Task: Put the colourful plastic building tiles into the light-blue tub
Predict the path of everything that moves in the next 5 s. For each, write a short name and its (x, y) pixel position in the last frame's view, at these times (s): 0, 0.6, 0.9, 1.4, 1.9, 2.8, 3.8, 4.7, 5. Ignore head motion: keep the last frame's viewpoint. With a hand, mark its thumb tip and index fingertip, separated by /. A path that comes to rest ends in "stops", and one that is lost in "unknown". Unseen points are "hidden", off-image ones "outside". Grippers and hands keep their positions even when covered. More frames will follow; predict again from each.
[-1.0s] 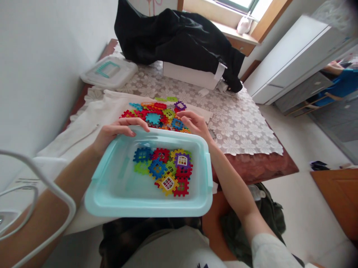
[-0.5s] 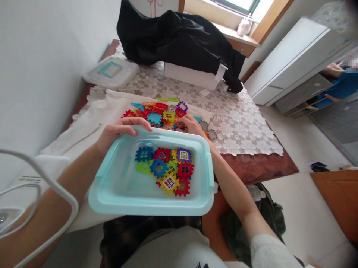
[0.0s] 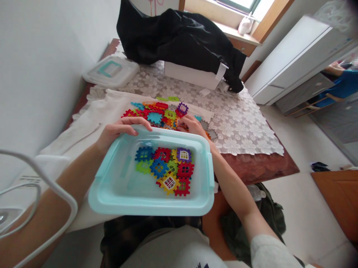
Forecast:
orange tile with white window: hidden (183, 118) (187, 138) (152, 188) stops
blue square tile: (179, 125) (179, 125) (180, 126) (181, 127) (184, 120) (165, 155) stops
lime-green tile: hidden hidden hidden hidden hidden (181, 124) (180, 132) hidden hidden
solid yellow tile: hidden hidden hidden hidden hidden hidden hidden (189, 117) (172, 179)
right hand: (178, 128)/(176, 127) (181, 118)/(182, 116) (205, 120)/(180, 127) (174, 131)/(172, 127) (186, 115)/(184, 117) (174, 129)/(173, 123) (195, 112)/(181, 121) (190, 112)/(192, 112) (189, 117)/(183, 123)

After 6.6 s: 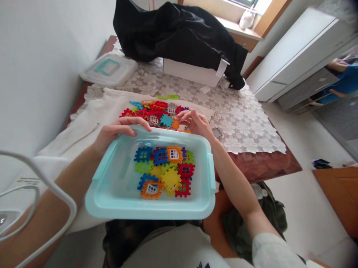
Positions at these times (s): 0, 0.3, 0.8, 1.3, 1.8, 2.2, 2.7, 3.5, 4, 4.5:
lime-green four-pane tile: hidden hidden (186, 129) (184, 120) (158, 180) stops
solid turquoise tile: (167, 120) (167, 120) (167, 120) (167, 120) (167, 120) (167, 120) (175, 127) (184, 135) hidden hidden
right hand: (189, 112)/(180, 124) (173, 131)/(173, 132) (176, 135)/(179, 136) (183, 115)/(186, 119) (183, 115)/(179, 125) (172, 135)/(171, 133) (176, 132)/(171, 123) (199, 124)/(181, 125) (171, 134)/(167, 133) (172, 135)/(170, 135)

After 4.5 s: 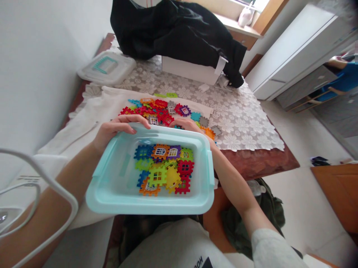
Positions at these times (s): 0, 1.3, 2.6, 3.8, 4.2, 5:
solid turquoise tile: hidden (190, 139) (188, 153) stops
red square tile: hidden hidden (179, 125) (184, 180) stops
solid orange tile: hidden hidden hidden hidden (176, 126) (189, 113)
right hand: (171, 133)/(169, 132) (183, 119)/(185, 120) (172, 134)/(172, 133) (182, 113)/(176, 122) (172, 132)/(168, 127) (190, 106)/(190, 108)

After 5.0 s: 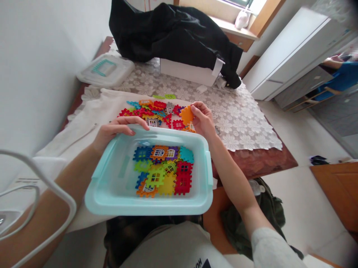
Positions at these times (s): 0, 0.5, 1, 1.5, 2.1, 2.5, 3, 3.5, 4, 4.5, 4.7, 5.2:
solid orange tile: (187, 115) (160, 172) stops
red four-pane tile: (178, 124) (178, 124) (178, 124) (187, 115) (155, 159) stops
red four-pane tile: hidden hidden hidden hidden hidden hidden (178, 126) (186, 120) (182, 131) (168, 149) stops
grey tile: hidden hidden hidden hidden hidden hidden hidden hidden hidden (177, 124) (179, 123) (132, 173)
right hand: (188, 107)/(188, 109) (171, 127)/(169, 122) (172, 128)/(172, 128) (193, 105)/(189, 113) (174, 131)/(171, 126) (171, 131)/(167, 122) (171, 130)/(172, 132) (186, 111)/(189, 113) (186, 115)/(187, 124) (171, 132)/(170, 122) (171, 126)/(174, 120) (183, 114)/(172, 116)

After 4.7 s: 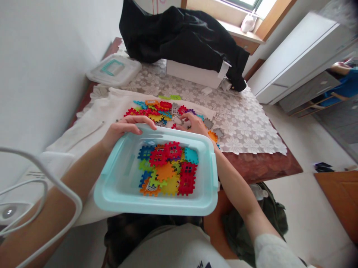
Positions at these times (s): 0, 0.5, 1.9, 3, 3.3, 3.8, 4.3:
grey tile: (184, 124) (141, 171) stops
orange tile with white window: hidden (193, 130) (193, 130) (181, 148) (165, 156) stops
purple tile with white window: hidden hidden (190, 114) (183, 113) (183, 111) (184, 123) (194, 121)
right hand: (175, 126)/(179, 121) (190, 114)/(178, 117) (187, 121)/(188, 117) (205, 123)/(187, 134) (180, 129)/(178, 118) (182, 128)/(178, 120) (186, 117)/(184, 120)

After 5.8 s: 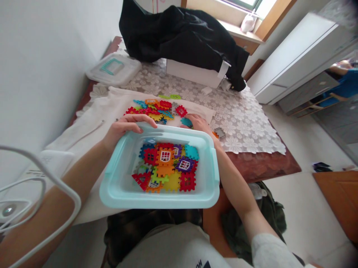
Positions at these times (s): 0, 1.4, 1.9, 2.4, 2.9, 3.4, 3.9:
solid turquoise tile: (186, 122) (187, 119) (161, 172) stops
lime-green tile: hidden hidden hidden hidden (189, 118) (185, 122) (183, 123)
right hand: (181, 127)/(182, 118) (185, 116)/(186, 113) (191, 115)/(185, 120) (193, 138)/(187, 131) (182, 118)/(182, 121) (181, 124)/(181, 118) (180, 126)/(183, 121)

